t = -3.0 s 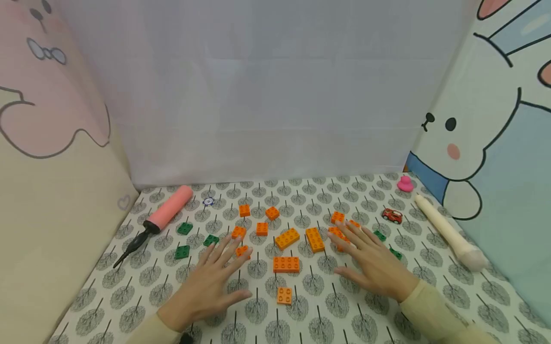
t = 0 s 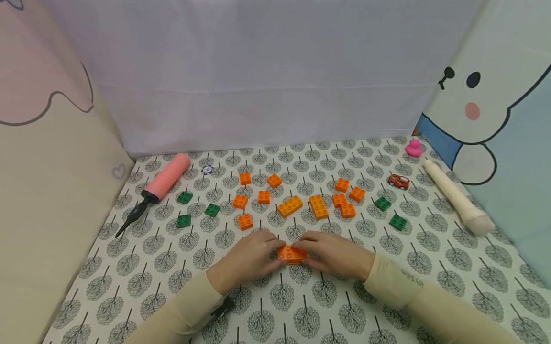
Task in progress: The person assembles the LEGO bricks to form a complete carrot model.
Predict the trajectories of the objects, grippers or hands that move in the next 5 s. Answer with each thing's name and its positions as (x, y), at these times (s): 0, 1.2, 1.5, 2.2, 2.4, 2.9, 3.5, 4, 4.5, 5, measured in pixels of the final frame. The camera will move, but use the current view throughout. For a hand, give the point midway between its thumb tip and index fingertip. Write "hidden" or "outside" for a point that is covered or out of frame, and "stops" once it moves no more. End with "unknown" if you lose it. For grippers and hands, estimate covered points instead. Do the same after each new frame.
long orange brick: (291, 254) (294, 250) (294, 250) (297, 250) stops
long yellow-orange brick: (319, 206) (319, 206) (319, 206) (316, 206) (316, 207) (323, 208) (319, 237) (315, 245) stops
right hand: (295, 255) (298, 252) (298, 252) (313, 205) (313, 206) (319, 206) (320, 239) (315, 248) stops

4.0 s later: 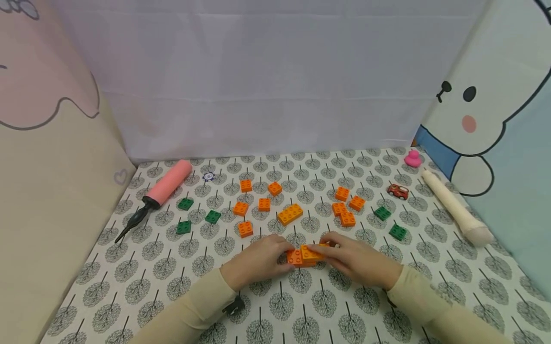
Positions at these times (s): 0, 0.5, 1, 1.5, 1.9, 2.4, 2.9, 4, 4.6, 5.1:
long yellow-orange brick: (290, 214) (290, 214) (290, 214) (290, 214) (296, 214) (287, 221) (278, 252) (288, 254) stops
left hand: (294, 259) (294, 259) (295, 259) (290, 218) (295, 216) (290, 221) (280, 252) (289, 257) stops

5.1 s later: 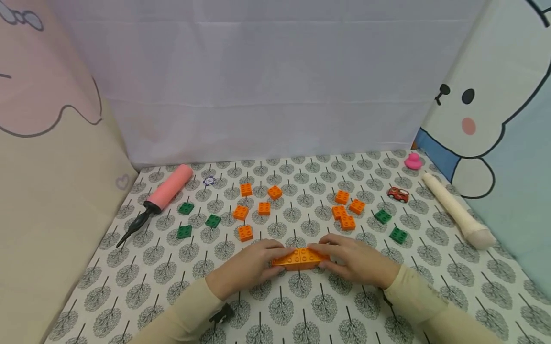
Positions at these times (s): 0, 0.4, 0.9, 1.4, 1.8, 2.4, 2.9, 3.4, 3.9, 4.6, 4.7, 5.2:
orange square brick: (348, 223) (348, 223) (348, 223) (335, 237) (325, 250) stops
right hand: (314, 254) (343, 221) (347, 223) (336, 235) (326, 251) (322, 251) (321, 252) (321, 252) (330, 224) (336, 213) stops

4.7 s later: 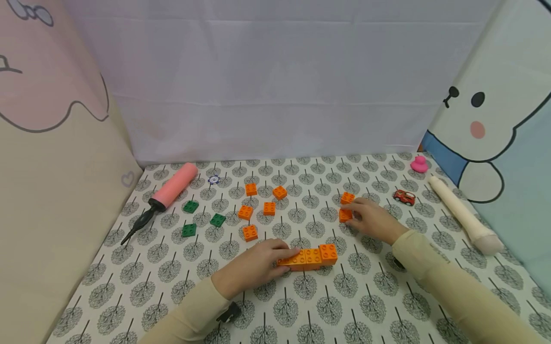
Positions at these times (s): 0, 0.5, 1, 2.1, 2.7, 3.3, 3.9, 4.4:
orange square brick: (345, 215) (344, 218) (321, 233) (314, 253) stops
right hand: (342, 216) (340, 216) (318, 234) (311, 254) (309, 254) (315, 255) (323, 253) (323, 253)

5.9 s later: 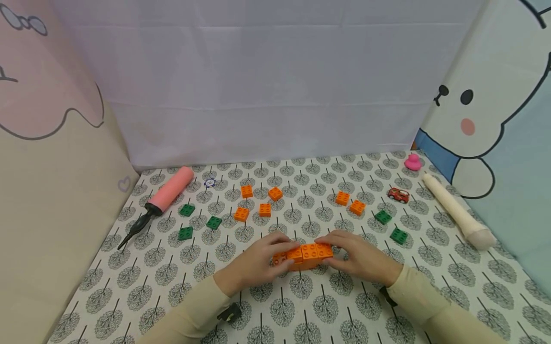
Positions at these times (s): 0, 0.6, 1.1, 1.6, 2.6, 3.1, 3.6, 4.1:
orange square brick: (241, 214) (241, 214) (241, 214) (241, 214) (242, 215) (241, 217) (257, 230) (278, 254)
left hand: (295, 254) (296, 255) (296, 255) (297, 256) (247, 216) (243, 217) (259, 230) (280, 254)

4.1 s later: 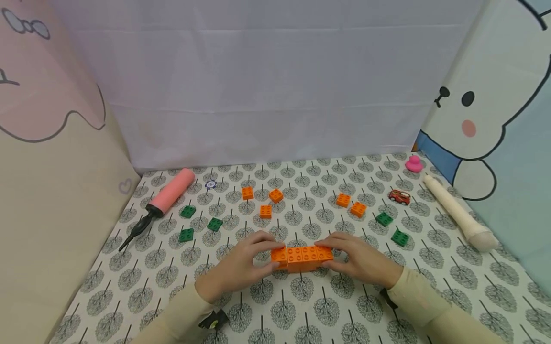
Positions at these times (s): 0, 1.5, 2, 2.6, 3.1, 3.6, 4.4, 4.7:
orange square brick: (358, 209) (358, 209) (358, 209) (358, 209) (358, 210) (355, 213) (320, 248) (320, 250)

